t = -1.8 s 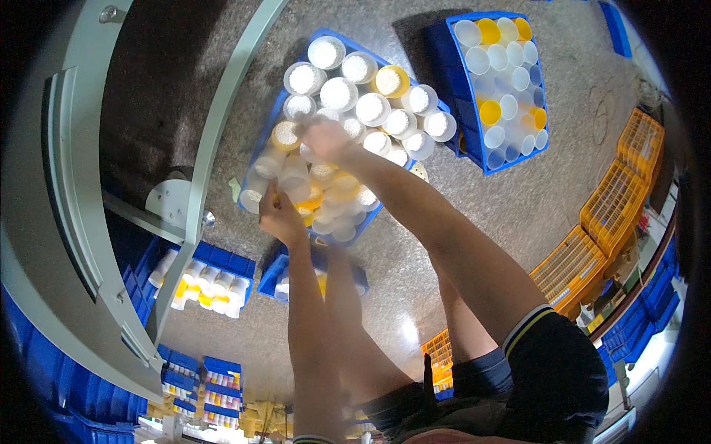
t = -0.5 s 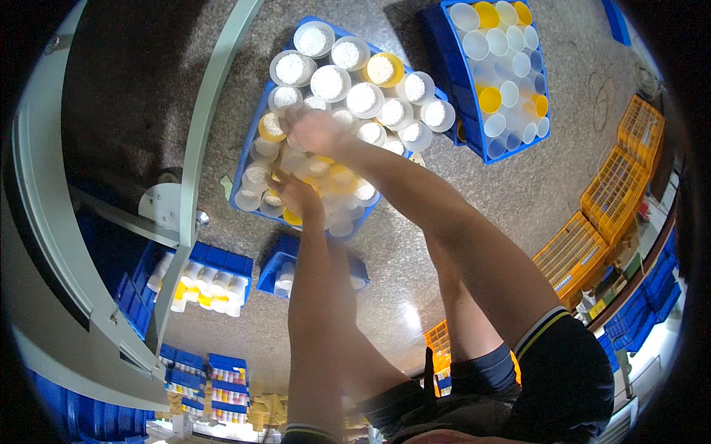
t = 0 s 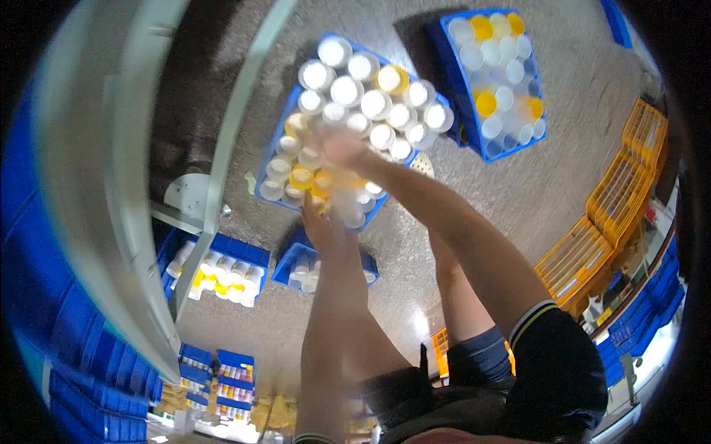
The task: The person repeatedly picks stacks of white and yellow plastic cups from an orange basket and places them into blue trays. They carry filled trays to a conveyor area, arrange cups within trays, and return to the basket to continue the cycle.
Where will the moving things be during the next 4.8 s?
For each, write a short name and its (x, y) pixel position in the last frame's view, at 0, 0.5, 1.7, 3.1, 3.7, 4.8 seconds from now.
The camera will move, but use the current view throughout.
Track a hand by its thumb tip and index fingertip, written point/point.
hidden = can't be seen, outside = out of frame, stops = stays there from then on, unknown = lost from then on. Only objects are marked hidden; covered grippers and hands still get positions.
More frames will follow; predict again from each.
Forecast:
left hand: (335, 205)/(310, 192) (58, 329)/(31, 331) (396, 396)/(321, 402) (130, 376)/(98, 364) unknown
right hand: (321, 147)/(303, 133) (101, 373)/(60, 343) (476, 372)/(410, 393) (249, 348)/(204, 325) unknown

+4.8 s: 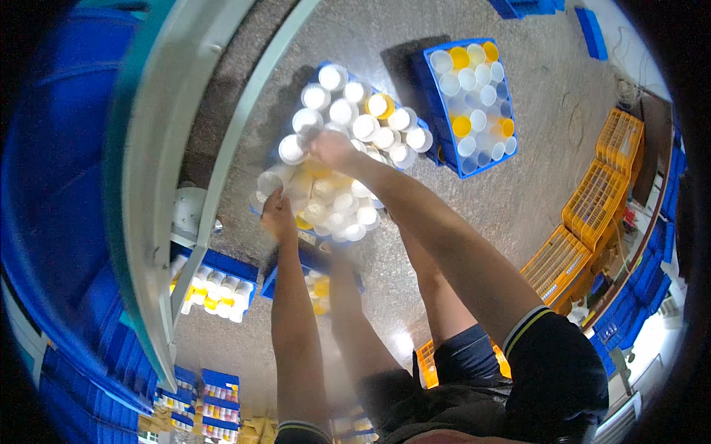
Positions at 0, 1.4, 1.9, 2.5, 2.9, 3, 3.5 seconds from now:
blue plastic tray: (61, 133) (61, 133) (61, 133) (61, 133) (61, 133) (61, 133) (34, 144)
left hand: (285, 199)/(278, 189) (183, 369)/(171, 340) (156, 411)/(152, 375) (152, 403)/(155, 370) (145, 407)/(148, 371) (146, 405)/(149, 370) (150, 402)/(151, 386)
right hand: (311, 149)/(319, 152) (343, 167)/(333, 152) (338, 151)/(341, 150) (336, 145)/(343, 146) (347, 145)/(350, 143) (350, 149)/(352, 147) (83, 190)/(142, 144)

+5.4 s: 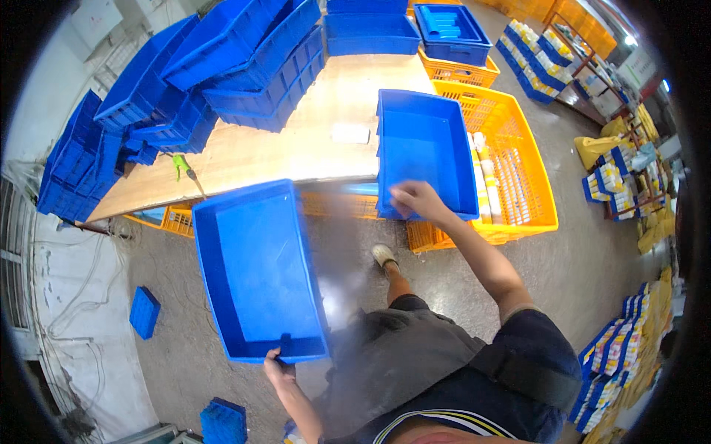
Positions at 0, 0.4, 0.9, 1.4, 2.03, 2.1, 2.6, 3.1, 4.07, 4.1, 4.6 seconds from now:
blue plastic tray: (261, 272) (301, 216) (333, 161) (334, 130) stops
blue tray of empty cups: (314, 434) (314, 434) (314, 434) (314, 434) (314, 434) (314, 434) outside outside outside stops
translucent white plastic cup: (350, 133) (347, 111) (446, 113) hidden hidden hidden hidden hidden hidden hidden hidden
left hand: (279, 352)/(275, 342) (323, 291)/(322, 291) (340, 193)/(339, 198) (329, 343)/(331, 338) (343, 407)/(343, 401) (337, 409)/(339, 404) (335, 436)/(336, 435) outside outside outside outside
right hand: (395, 190)/(395, 190) (356, 128)/(352, 118) (434, 95)/(442, 87) (306, 249)/(297, 240) (337, 386)/(336, 384) (336, 388)/(336, 385) (304, 415)/(308, 411) outside/(299, 443) outside outside outside

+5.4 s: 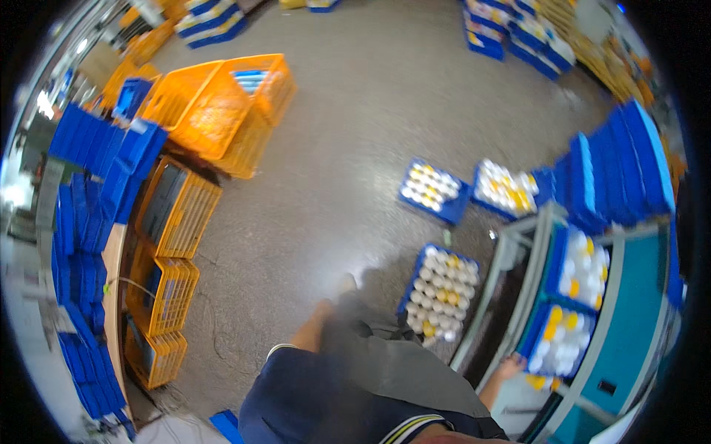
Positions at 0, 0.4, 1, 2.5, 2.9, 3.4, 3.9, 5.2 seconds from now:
long stack of white and yellow cups: hidden hidden hidden (140, 112) (127, 172) (122, 176) (122, 178) (126, 182)
left hand: (331, 302)/(329, 303) (271, 264)/(272, 264) (168, 202)/(168, 204) (112, 130)/(117, 132) (117, 143)/(126, 137) (112, 151)/(122, 150) (115, 150)/(123, 149) (118, 152)/(126, 150)
right hand: (515, 355)/(521, 356) (351, 210)/(358, 196) (204, 106)/(205, 102) (163, 100)/(165, 98) (121, 121)/(126, 121) (119, 145)/(122, 154) (129, 145)/(129, 155) (134, 146)/(135, 157)

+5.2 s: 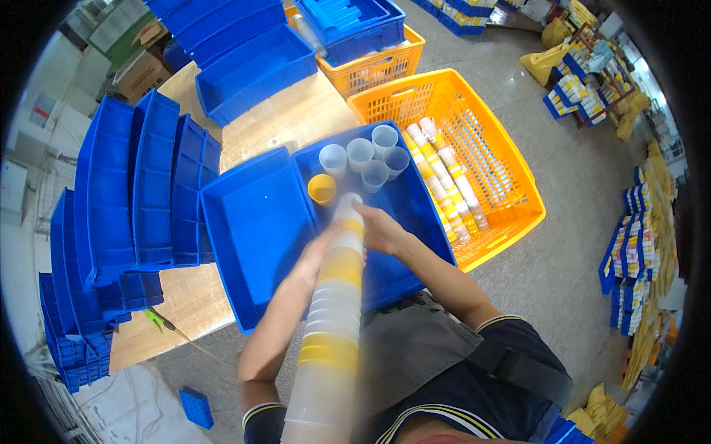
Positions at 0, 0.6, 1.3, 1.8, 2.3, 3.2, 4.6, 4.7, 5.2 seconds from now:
long stack of white and yellow cups: (332, 322) (328, 329) (328, 325) (322, 326) (334, 311) (352, 362) (355, 345) (347, 361) (340, 335)
yellow plastic cup: hidden hidden hidden hidden hidden hidden hidden (398, 270) (369, 288)
left hand: (339, 218)/(361, 232) (338, 242)/(367, 256) (334, 255)/(357, 264) (339, 267)/(360, 278) (345, 270)/(360, 283) (344, 336)/(360, 333) (354, 336)/(366, 331) (342, 348)/(360, 337) (332, 349)/(341, 319)
right hand: (360, 197)/(342, 210) (373, 205)/(355, 209) (364, 225)/(345, 236) (369, 237)/(356, 238) (377, 241)/(360, 248) (338, 281)/(330, 292) (383, 278)/(368, 279) (413, 263)/(390, 261) (368, 287)/(364, 271)

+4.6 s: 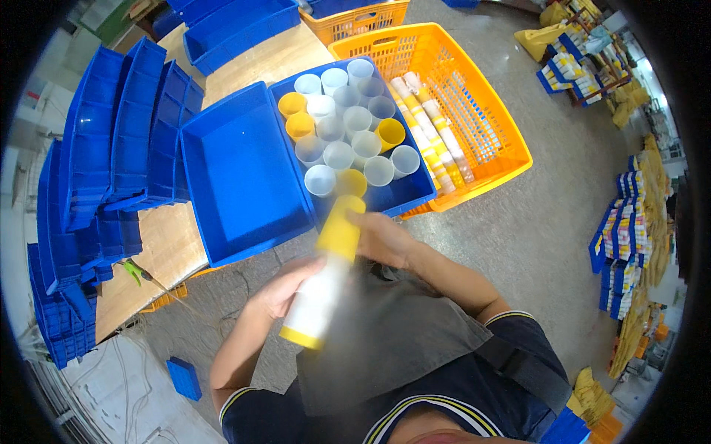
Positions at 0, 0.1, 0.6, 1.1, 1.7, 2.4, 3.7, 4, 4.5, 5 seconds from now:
blue plastic tray: (244, 173) (244, 173) (244, 173) (244, 173) (244, 173) (244, 173) (233, 162) stops
long stack of white and yellow cups: (324, 273) (313, 285) (305, 254) (307, 245) (347, 248) (300, 248) (225, 173) hidden hidden hidden
yellow plastic cup: hidden (370, 190) (343, 218) (325, 193) stops
yellow plastic cup: hidden hidden hidden hidden hidden hidden (197, 170) (203, 146) (235, 108) (235, 108)
left hand: (320, 256)/(337, 258) (305, 266)/(329, 262) (294, 265)/(309, 239) (295, 244)/(316, 237) (345, 229)/(358, 236) (299, 265)/(298, 236) (211, 182)/(213, 167) (208, 160)/(212, 150) (228, 142)/(219, 149) (273, 203)/(266, 211)
right hand: (355, 198)/(341, 204) (385, 178)/(361, 179) (341, 212)/(338, 201) (343, 223)/(346, 203) (374, 234)/(365, 206) (356, 230)/(349, 181) (254, 182)/(228, 146) (260, 115)/(249, 95) (406, 100)/(415, 85) (446, 187)/(452, 180)

